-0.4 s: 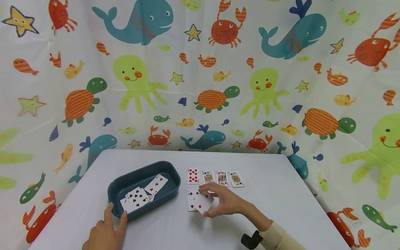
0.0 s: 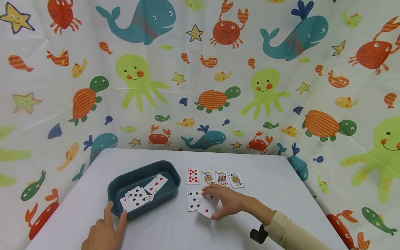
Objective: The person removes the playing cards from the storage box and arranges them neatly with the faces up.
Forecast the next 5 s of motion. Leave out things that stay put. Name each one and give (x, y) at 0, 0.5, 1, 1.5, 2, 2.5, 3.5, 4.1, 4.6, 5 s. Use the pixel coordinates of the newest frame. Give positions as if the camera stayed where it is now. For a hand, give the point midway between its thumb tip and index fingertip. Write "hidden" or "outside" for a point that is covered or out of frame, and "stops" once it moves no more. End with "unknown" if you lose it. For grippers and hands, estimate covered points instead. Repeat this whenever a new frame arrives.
right hand: (202, 208) (207, 209) (205, 206) (202, 205) (194, 198) (188, 190) (154, 181) (137, 186) (131, 190) (128, 196)

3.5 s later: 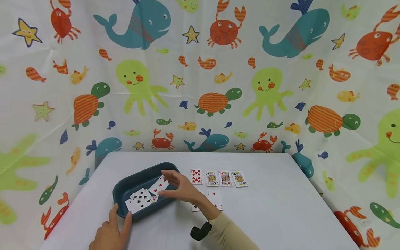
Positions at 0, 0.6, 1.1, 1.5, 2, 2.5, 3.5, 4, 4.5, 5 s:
eight of spades playing card: (142, 199) (142, 199) (142, 199) (142, 199) (140, 198) (139, 199) (137, 200) (138, 199) (138, 193) (144, 189)
right hand: (156, 183) (141, 187) (135, 192) (133, 197) (133, 200) (134, 201) (133, 202) (133, 202) (132, 195) (138, 191)

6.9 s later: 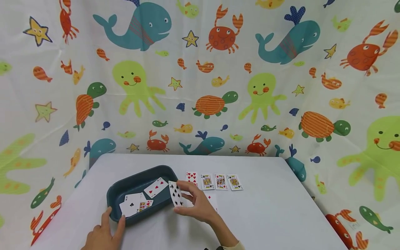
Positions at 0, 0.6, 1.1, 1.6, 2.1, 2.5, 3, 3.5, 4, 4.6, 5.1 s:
eight of spades playing card: (176, 194) (198, 197) (212, 196) (223, 199) (228, 203) stops
right hand: (172, 195) (193, 196) (207, 196) (218, 200) (223, 205) (222, 206) (222, 206) (222, 207) (222, 205) (211, 197) (197, 192)

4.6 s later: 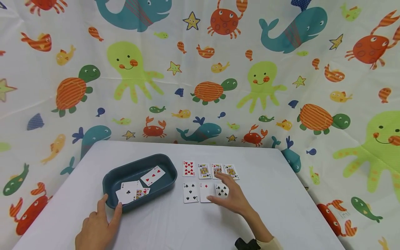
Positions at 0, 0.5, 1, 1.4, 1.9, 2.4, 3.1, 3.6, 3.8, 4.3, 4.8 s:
right hand: (207, 187) (194, 182) (178, 177) (167, 170) (153, 167) (146, 167) (143, 170) (145, 174) (146, 176) stops

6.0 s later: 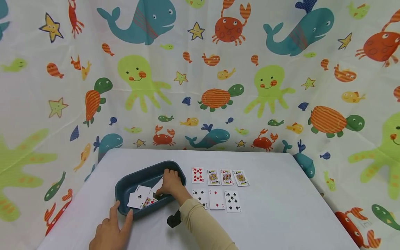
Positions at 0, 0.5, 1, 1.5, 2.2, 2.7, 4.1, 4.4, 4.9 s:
three of hearts playing card: (159, 185) (158, 187) (157, 184) (161, 177) (201, 180) (218, 183) (249, 194) (249, 197) (249, 202)
right hand: (156, 184) (154, 185) (153, 179) (158, 173) (199, 177) (216, 181) (245, 194) (246, 198) (245, 203)

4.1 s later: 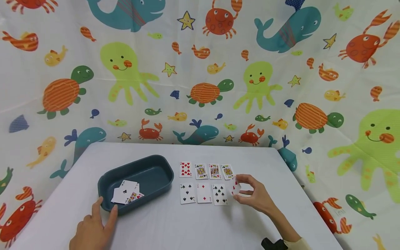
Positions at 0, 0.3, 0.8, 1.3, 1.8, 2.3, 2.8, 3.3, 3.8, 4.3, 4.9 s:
three of hearts playing card: (235, 187) (235, 190) (235, 195) stops
right hand: (231, 187) (232, 191) (231, 195) (231, 198) (230, 196) (226, 192) (219, 182) (202, 178) (184, 175) (166, 172) (144, 173)

